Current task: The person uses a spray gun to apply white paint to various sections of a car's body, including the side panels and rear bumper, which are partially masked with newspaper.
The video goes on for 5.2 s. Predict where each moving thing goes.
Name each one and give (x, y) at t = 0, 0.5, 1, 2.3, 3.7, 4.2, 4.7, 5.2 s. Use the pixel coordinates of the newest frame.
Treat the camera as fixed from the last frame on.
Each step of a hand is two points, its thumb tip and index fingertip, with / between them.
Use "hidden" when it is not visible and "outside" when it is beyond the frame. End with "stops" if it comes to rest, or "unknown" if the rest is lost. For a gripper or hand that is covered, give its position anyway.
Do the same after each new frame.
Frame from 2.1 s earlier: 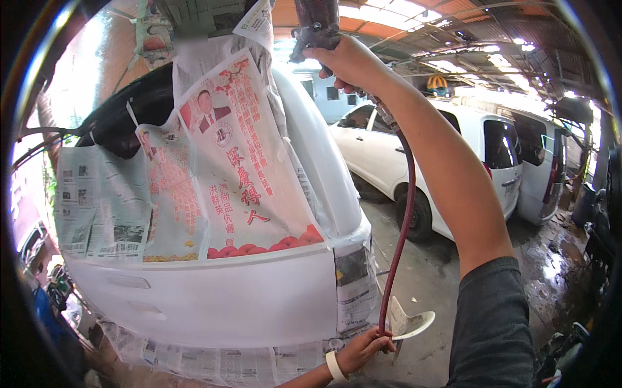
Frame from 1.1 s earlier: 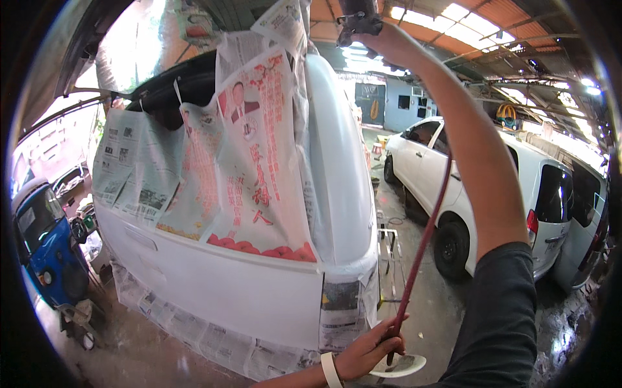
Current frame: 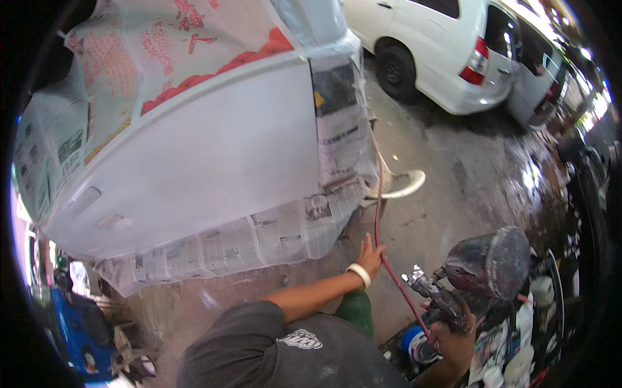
metal spray gun with paint cup: (457, 286) outside outside (217, 339) (159, 284) (152, 289) (162, 286) (138, 283)
red air hose: (385, 262) (463, 332) (352, 382) outside (187, 323) (181, 320) (183, 331) (163, 321)
left hand: (383, 257)/(384, 248) (456, 332)/(462, 332) (340, 356)/(343, 353) (232, 374)/(232, 372) (180, 355)/(182, 353) (186, 353)/(189, 350) (187, 344)/(189, 341) (180, 353)/(181, 351)
right hand: (432, 323)/(441, 299) outside outside (215, 353)/(220, 349) (156, 295)/(161, 288) (151, 301)/(155, 292) (157, 299)/(164, 293) (136, 298)/(143, 291)

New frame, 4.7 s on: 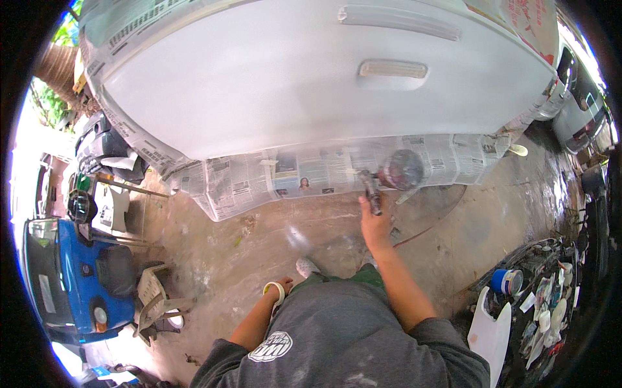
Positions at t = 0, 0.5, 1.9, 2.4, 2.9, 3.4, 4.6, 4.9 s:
metal spray gun with paint cup: (382, 179) (329, 175) (434, 172) (435, 109) (379, 46) (512, 63) (553, 158) (533, 200)
red air hose: (410, 239) (383, 228) (407, 258) (415, 228) (445, 222) (475, 214) (485, 254) (493, 272)
left hand: (291, 285)/(291, 281) (272, 300)/(272, 296) (289, 278)/(288, 275) (284, 284)/(284, 282) (293, 273)/(294, 272) (292, 281)/(290, 278) (280, 278)/(282, 276) (310, 278)/(308, 274)
right hand: (360, 199)/(371, 192) (317, 200)/(328, 190) (411, 190)/(416, 189) (408, 140)/(414, 136) (349, 90)/(367, 91) (489, 82)/(490, 90) (532, 171)/(528, 170) (522, 213)/(517, 205)

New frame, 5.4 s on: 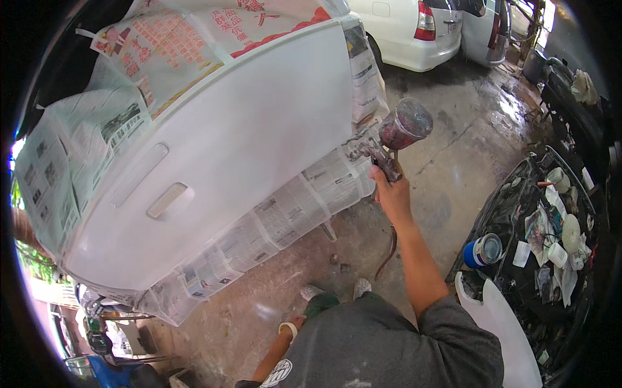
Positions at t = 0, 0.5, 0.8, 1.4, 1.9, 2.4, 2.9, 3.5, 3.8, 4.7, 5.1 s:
metal spray gun with paint cup: (388, 145) (389, 116) (393, 104) (372, 94) (315, 90) (336, 62) (409, 56) (279, 274) (326, 334) (365, 370) (329, 375)
red air hose: (391, 252) (401, 227) (400, 220) (403, 216) (373, 221) (394, 206) (419, 209) (341, 338) (375, 357) (384, 334) (348, 341)
left hand: (309, 314)/(307, 316) (311, 318)/(309, 317) (309, 320)/(309, 317) (310, 318)/(312, 316) (314, 321)/(314, 317) (315, 317)/(316, 315) (320, 325)/(321, 320) (352, 361)/(350, 355) (371, 375)/(369, 373) (389, 372)/(397, 369) (374, 378)/(373, 373)
right hand: (373, 169)/(376, 170) (372, 138)/(376, 135) (378, 125)/(384, 125) (362, 119)/(369, 119) (306, 125)/(318, 124) (330, 93)/(338, 95) (391, 78)/(399, 82) (289, 303)/(280, 289) (340, 350)/(328, 341) (381, 370)/(369, 372) (348, 379)/(336, 375)

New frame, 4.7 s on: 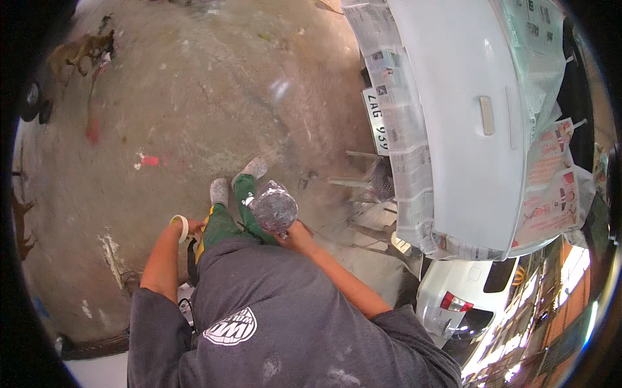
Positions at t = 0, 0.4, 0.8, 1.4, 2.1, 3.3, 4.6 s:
metal spray gun with paint cup: (273, 213) (278, 169) (358, 120) (421, 125) (405, 91) (406, 128) (428, 153)
red air hose: (355, 248) (338, 207) (313, 158) (361, 138) (364, 108) (365, 98) (384, 118)
left hand: (206, 224)/(202, 231) (205, 206)/(206, 202) (315, 153)/(315, 155) (371, 124)/(369, 132) (363, 77)/(360, 85) (340, 69)/(337, 74) (314, 71)/(310, 75)
right hand: (271, 234)/(269, 219) (273, 194)/(276, 177) (343, 131)/(346, 126) (411, 114)/(405, 116) (399, 75)/(396, 83) (403, 112)/(398, 114) (422, 135)/(417, 137)

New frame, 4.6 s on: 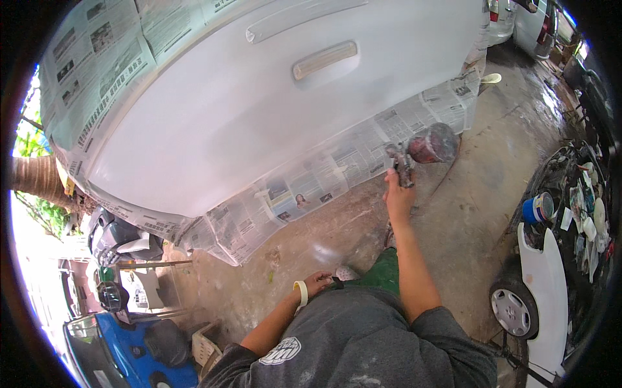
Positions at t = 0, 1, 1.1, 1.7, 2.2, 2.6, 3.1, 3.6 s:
metal spray gun with paint cup: (411, 156) (394, 138) (420, 135) (368, 155) (355, 103) (383, 100) (361, 120) (451, 211)
red air hose: (388, 238) (439, 184) (403, 228) (435, 199) (448, 195) (443, 193) (395, 231) (469, 238)
left hand: (330, 280)/(330, 274) (326, 286)/(326, 280) (328, 293)/(330, 288) (332, 296)/(333, 289) (331, 288)/(331, 285) (326, 295)/(331, 290) (332, 290)/(333, 291) (350, 278)/(347, 274)
right hand: (390, 170)/(392, 171) (380, 160)/(387, 158) (396, 155)/(402, 154) (362, 187)/(368, 183) (339, 132)/(347, 128) (366, 123)/(377, 120) (356, 156)/(362, 151) (436, 233)/(433, 222)

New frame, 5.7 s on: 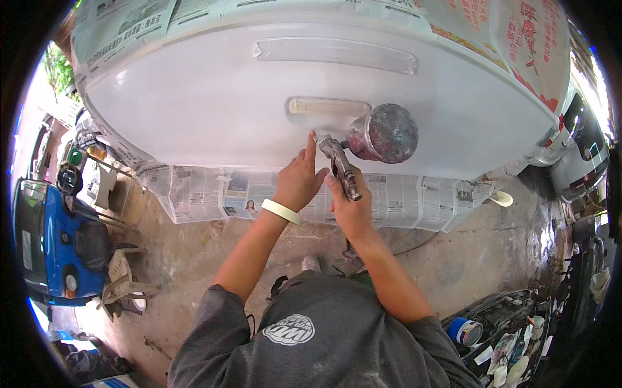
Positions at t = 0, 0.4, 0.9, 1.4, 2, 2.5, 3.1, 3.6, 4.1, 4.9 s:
metal spray gun with paint cup: (350, 150) (342, 143) (345, 151) (349, 152) (350, 153) (352, 155) (353, 160) (373, 195) (381, 216) (371, 188)
red air hose: (408, 249) (343, 248) (342, 249) (404, 241) (405, 240) (406, 239) (407, 239) (409, 241) (399, 255) (408, 261)
left hand: (325, 173)/(309, 131) (321, 170)/(309, 131) (321, 169)/(306, 126) (319, 161)/(305, 118) (319, 159)/(306, 116) (318, 158)/(306, 116) (318, 159)/(311, 135) (349, 257)/(349, 254) (353, 270)/(349, 272) (339, 257)/(341, 257)
right hand: (329, 178)/(335, 167) (321, 171)/(329, 159) (324, 180)/(331, 167) (327, 180)/(335, 168) (329, 182)/(336, 170) (331, 183)/(337, 171) (332, 189)/(339, 176) (353, 225)/(355, 213) (366, 242)/(367, 229) (357, 215)/(355, 210)

